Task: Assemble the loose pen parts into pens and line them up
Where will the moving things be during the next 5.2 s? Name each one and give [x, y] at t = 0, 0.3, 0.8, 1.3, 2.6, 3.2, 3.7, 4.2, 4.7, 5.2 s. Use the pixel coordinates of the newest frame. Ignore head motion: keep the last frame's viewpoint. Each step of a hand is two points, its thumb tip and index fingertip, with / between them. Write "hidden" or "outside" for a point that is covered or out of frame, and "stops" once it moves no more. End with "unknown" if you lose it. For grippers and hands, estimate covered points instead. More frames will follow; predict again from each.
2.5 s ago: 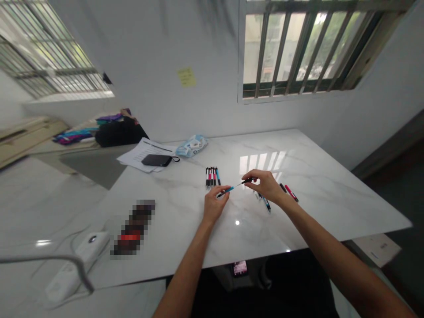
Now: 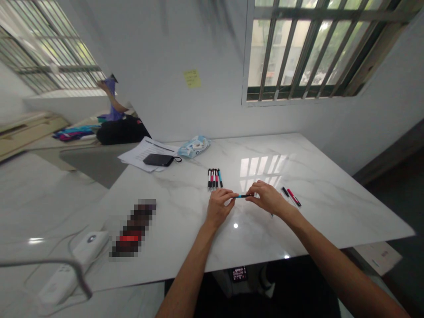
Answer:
blue pen barrel: [238, 196] [234, 181] [223, 178] stops
black pen grip: [247, 195] [244, 186] [227, 183] stops
black pen grip: [261, 196] [261, 196] [261, 196] [261, 196] [232, 192] [235, 196] [235, 197] stops
left hand: [235, 198]/[240, 196] [222, 191]/[219, 177] [217, 194]/[212, 180] [222, 194]/[220, 182] [238, 195]/[235, 191] [240, 197]/[238, 196] [241, 198]/[239, 196] [241, 199]/[240, 198] [243, 199]/[240, 197] [245, 201]/[243, 199]
right hand: [247, 198]/[247, 198] [243, 188]/[240, 186] [226, 183]/[225, 180] [249, 184]/[243, 176] [253, 193]/[249, 185] [242, 196]/[242, 189] [243, 196]/[241, 193] [244, 196]/[245, 201] stops

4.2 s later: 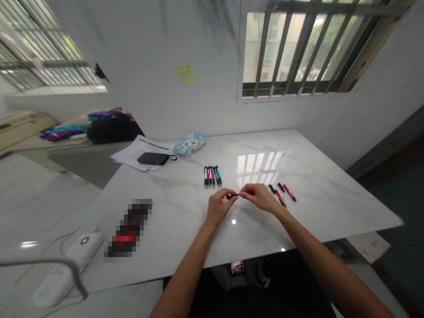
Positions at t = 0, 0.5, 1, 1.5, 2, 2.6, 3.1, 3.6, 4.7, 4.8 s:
blue pen barrel: hidden hidden hidden hidden [266, 199] [241, 201] [237, 198] [239, 201] [241, 204] [241, 204]
black pen grip: [233, 196] [233, 196] [235, 196] [219, 185] [228, 187] [234, 192] [232, 189] [235, 192] [240, 195] [240, 195]
left hand: [237, 196]/[236, 195] [239, 196]/[236, 195] [241, 198]/[239, 196] [225, 186]/[222, 183] [234, 192]/[232, 187] [241, 198]/[240, 193] [238, 194]/[237, 190] [241, 197]/[240, 193] [244, 202]/[243, 197] [244, 202]/[244, 198]
right hand: [240, 194]/[242, 198] [240, 194]/[240, 198] [241, 194]/[243, 199] [242, 197]/[239, 194] [270, 211]/[258, 188] [242, 213]/[232, 189] [260, 195]/[259, 194] [254, 189]/[252, 190] [264, 206]/[270, 203] [266, 207]/[272, 207]

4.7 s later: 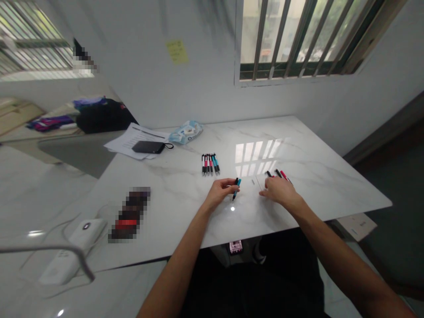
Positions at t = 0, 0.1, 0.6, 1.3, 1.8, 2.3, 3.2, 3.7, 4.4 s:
thin pen refill: [258, 183] [258, 183] [258, 180] [244, 164] [245, 165] [235, 172] hidden hidden hidden
right hand: [260, 191]/[266, 189] [262, 193]/[268, 192] [261, 180]/[263, 180] [243, 169]/[242, 163] [241, 172]/[242, 168] [254, 183]/[253, 180] [242, 161]/[241, 160] [242, 163]/[243, 161] [239, 168]/[240, 164]

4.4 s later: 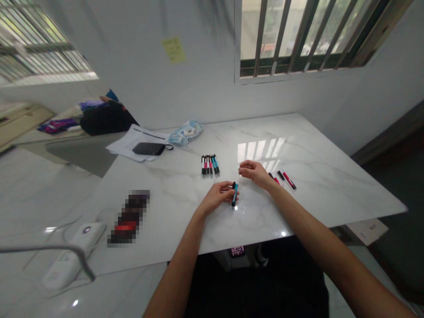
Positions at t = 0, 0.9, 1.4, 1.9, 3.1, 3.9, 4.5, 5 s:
blue pen barrel: [235, 194] [237, 194] [210, 180] [212, 178] [218, 182] [220, 184] stops
black pen grip: [234, 185] [247, 160] [239, 168] [237, 171] [230, 178] stops
thin pen refill: hidden [239, 177] [223, 172] [225, 175] hidden hidden hidden hidden
left hand: [238, 191]/[237, 187] [239, 191]/[239, 186] [214, 178]/[215, 174] [214, 180]/[216, 176] [221, 182]/[224, 180] [224, 184]/[226, 180] stops
right hand: [240, 171]/[241, 166] [250, 161]/[249, 157] [239, 170]/[239, 166] [238, 173]/[237, 167] [234, 180]/[233, 177] [235, 178]/[237, 183] [234, 178]/[236, 179] [235, 177]/[240, 182]

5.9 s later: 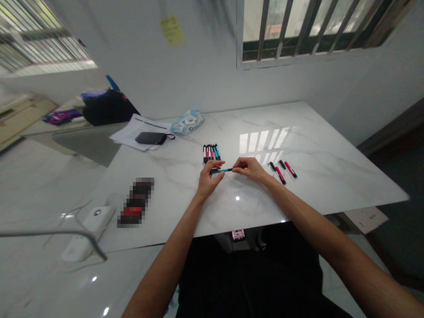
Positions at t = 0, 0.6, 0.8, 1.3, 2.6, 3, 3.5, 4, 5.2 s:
blue pen barrel: [220, 171] [222, 166] [235, 152] [226, 152] [220, 153] stops
black pen grip: [230, 170] [231, 165] [245, 155] [230, 157] [222, 158] stops
black pen grip: [273, 166] [273, 166] [273, 166] [273, 166] [273, 166] [271, 166] [233, 175] [224, 168] [221, 169]
left hand: [225, 172]/[224, 163] [217, 167]/[218, 160] [210, 166]/[210, 158] [207, 168]/[207, 159] [210, 167]/[214, 161] [211, 167]/[215, 163] [230, 174]/[229, 170] [227, 172]/[227, 166] [226, 170]/[225, 168]
right hand: [232, 170]/[235, 170] [234, 164]/[235, 164] [244, 156]/[245, 157] [231, 158]/[228, 151] [274, 162]/[266, 152] [275, 170]/[265, 160] [234, 180]/[226, 167] [266, 162]/[262, 158] [227, 170]/[227, 166]

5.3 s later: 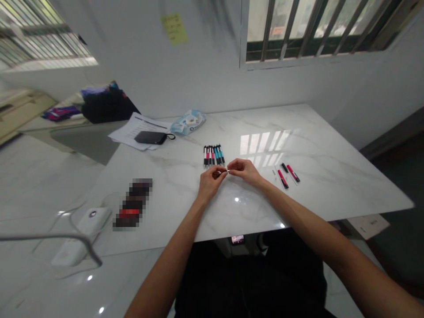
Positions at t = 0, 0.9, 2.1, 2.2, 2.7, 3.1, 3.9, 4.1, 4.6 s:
black pen grip: [222, 171] [222, 172] [223, 173] [223, 173] [216, 164] [221, 169] [241, 173] stops
red pen barrel: [283, 179] [283, 179] [283, 179] [283, 179] [283, 179] [283, 179] [246, 182] [244, 183] [242, 183]
left hand: [227, 172]/[226, 171] [227, 173]/[226, 171] [230, 174]/[227, 173] [229, 173]/[226, 170] [221, 166]/[218, 162] [226, 168]/[222, 165] [246, 180]/[243, 177] stops
right hand: [228, 173]/[229, 168] [229, 170]/[230, 172] [230, 170]/[231, 174] [229, 169]/[231, 173] [237, 179]/[232, 172] [289, 188]/[273, 163] [251, 193]/[239, 168] [249, 193]/[239, 169] [277, 178]/[275, 178]

